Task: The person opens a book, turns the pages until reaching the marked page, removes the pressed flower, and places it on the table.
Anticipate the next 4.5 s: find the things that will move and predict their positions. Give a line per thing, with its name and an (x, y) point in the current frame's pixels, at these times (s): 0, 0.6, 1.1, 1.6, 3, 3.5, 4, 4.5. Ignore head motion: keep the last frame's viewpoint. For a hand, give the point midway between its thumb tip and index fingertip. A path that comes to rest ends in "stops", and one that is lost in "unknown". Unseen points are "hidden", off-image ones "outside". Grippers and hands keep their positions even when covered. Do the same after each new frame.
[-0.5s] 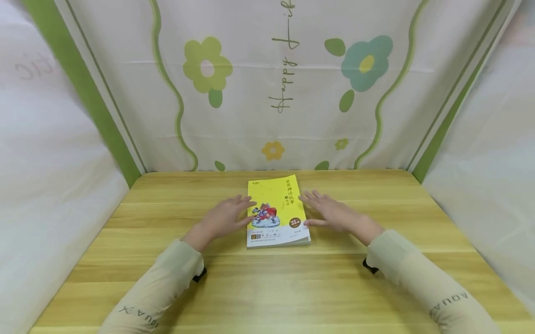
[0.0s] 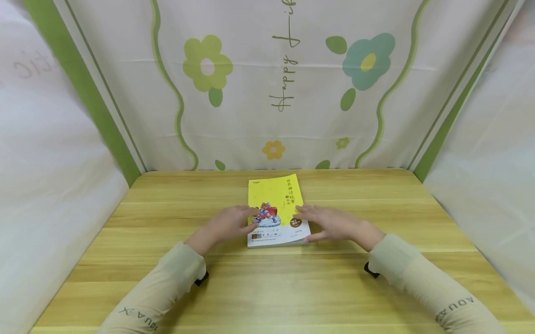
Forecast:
left hand: (259, 223) (264, 237) (269, 240) (271, 241) (273, 244) (278, 235) (278, 232) (282, 230)
right hand: (299, 231) (299, 237) (298, 236) (300, 234) (300, 228) (305, 221) (306, 223) (300, 238)

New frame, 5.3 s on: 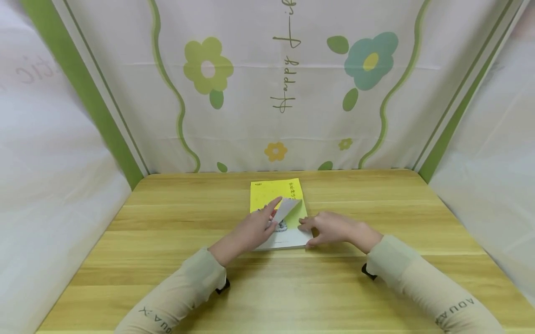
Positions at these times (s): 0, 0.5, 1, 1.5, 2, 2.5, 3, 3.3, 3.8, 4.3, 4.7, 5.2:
yellow paperback book: (278, 212) (278, 212) (270, 212) (265, 212) stops
left hand: (280, 212) (269, 205) (260, 215) (254, 217) (250, 218) stops
right hand: (303, 240) (303, 240) (303, 240) (302, 240) (302, 239) (305, 237) (303, 235) (305, 235) (306, 222) (299, 212) (294, 199) (278, 214)

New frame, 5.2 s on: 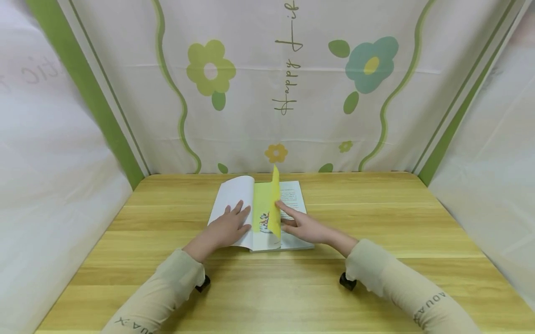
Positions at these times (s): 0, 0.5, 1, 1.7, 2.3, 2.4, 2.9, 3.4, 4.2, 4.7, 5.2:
left hand: (249, 217) (244, 195) (247, 201) (254, 212) (249, 207) (248, 207) (245, 209) (244, 213) (253, 217) unknown
right hand: (279, 215) (270, 227) (263, 233) (257, 237) (280, 242) (285, 243) (295, 244) (299, 243) (300, 241) stops

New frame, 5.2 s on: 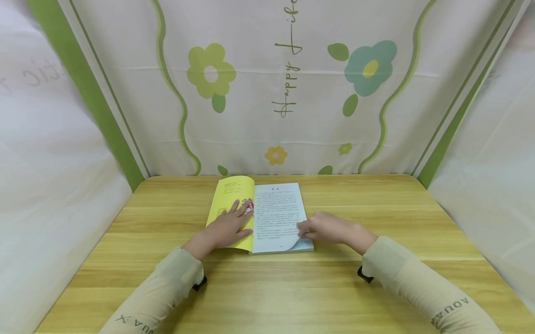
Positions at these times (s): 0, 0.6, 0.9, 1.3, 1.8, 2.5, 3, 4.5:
right hand: (302, 240) (302, 208) (301, 204) (286, 209) (269, 224) (261, 231) (258, 235) (296, 244)

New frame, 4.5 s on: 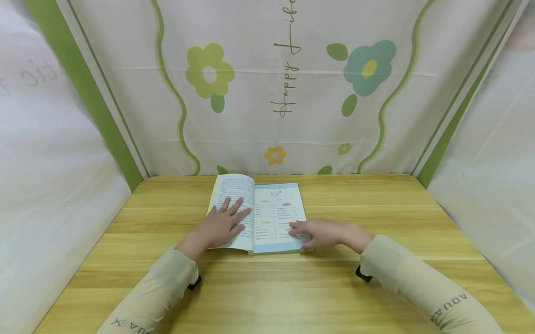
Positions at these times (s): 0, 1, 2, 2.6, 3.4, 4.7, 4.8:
left hand: (247, 219) (247, 220) (247, 220) (247, 220) (244, 202) (251, 213) (250, 213)
right hand: (295, 244) (301, 235) (290, 207) (278, 212) (261, 229) (273, 242) (276, 243)

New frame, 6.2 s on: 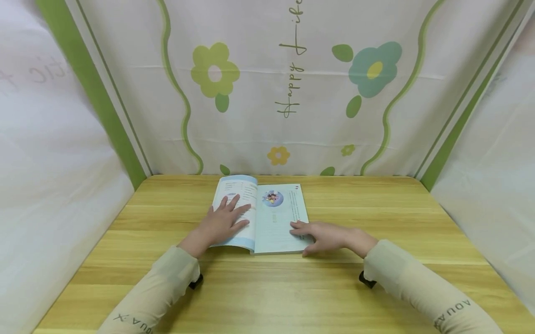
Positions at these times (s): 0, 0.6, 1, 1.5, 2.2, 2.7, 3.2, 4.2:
right hand: (297, 246) (298, 243) (300, 241) (303, 221) (298, 205) (293, 210) (284, 215) (266, 232)

